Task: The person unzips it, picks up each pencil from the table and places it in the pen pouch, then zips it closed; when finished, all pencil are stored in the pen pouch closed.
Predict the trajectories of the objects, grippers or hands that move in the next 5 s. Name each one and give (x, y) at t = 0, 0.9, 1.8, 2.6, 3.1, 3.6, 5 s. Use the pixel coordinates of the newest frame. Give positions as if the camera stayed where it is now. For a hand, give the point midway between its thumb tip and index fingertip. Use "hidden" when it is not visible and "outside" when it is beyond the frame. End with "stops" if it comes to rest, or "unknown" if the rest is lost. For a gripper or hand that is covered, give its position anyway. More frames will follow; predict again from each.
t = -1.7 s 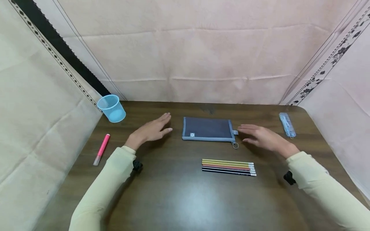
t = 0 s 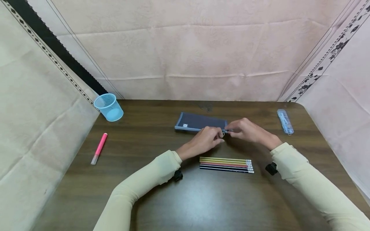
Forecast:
blue mesh zip pen pouch: (202, 123) (201, 121) (209, 122) stops
yellow pencil: (225, 159) (225, 159) (225, 159) (225, 159) (225, 159) (225, 159) (221, 151)
left hand: (222, 138) (211, 128) (177, 127) (200, 129) stops
right hand: (225, 132) (225, 131) (238, 128) (235, 128) (225, 137) (223, 157) (217, 150)

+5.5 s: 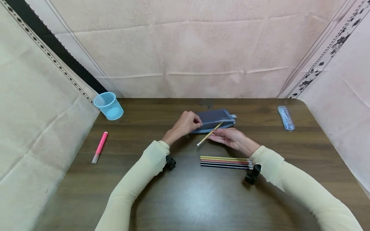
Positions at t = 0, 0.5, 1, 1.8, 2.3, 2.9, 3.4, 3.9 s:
yellow pencil: (210, 134) (206, 127) hidden hidden hidden hidden hidden hidden
yellow pencil: (225, 158) (225, 158) (225, 158) (225, 158) (226, 158) (224, 149) (222, 144) (215, 140)
right hand: (212, 131) (210, 124) (207, 122) (216, 149) (230, 158) (225, 151) (221, 146) (213, 139)

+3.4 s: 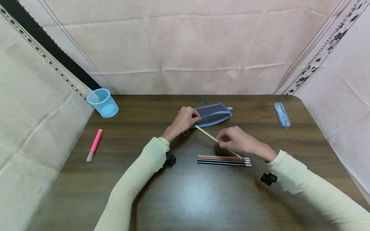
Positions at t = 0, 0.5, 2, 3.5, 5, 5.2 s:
yellow pencil: (219, 142) (212, 138) hidden hidden hidden hidden
yellow pencil: (223, 157) (223, 157) (223, 157) (224, 146) hidden hidden
right hand: (218, 144) (210, 137) (204, 120) (223, 146) (208, 116) (208, 118)

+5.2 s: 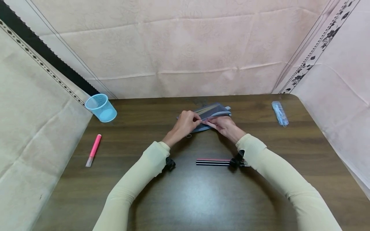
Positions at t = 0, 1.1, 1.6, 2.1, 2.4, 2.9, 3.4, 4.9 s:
pink pencil: (223, 160) (222, 158) (221, 154) (222, 147) (220, 142) (209, 122) hidden hidden
right hand: (206, 119) (221, 159) (222, 155) (221, 147) (218, 140) (209, 121) (207, 117) (222, 161)

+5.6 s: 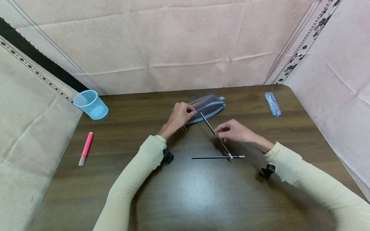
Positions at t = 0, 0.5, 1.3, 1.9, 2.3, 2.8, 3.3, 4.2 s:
black pencil: (216, 135) (209, 124) hidden hidden hidden hidden hidden hidden
black pencil: (218, 157) (218, 157) (218, 157) (218, 157) (218, 157) (217, 159) (215, 132) hidden
right hand: (214, 135) (208, 123) (200, 108) (202, 129) (218, 158) (216, 158) (213, 131) (200, 108)

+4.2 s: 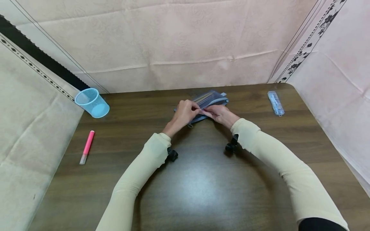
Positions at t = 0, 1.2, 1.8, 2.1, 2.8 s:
left hand: (200, 110) (197, 111) (188, 115) (186, 120) (184, 122)
right hand: (202, 107) (187, 129) (191, 123) (190, 121) (213, 110)

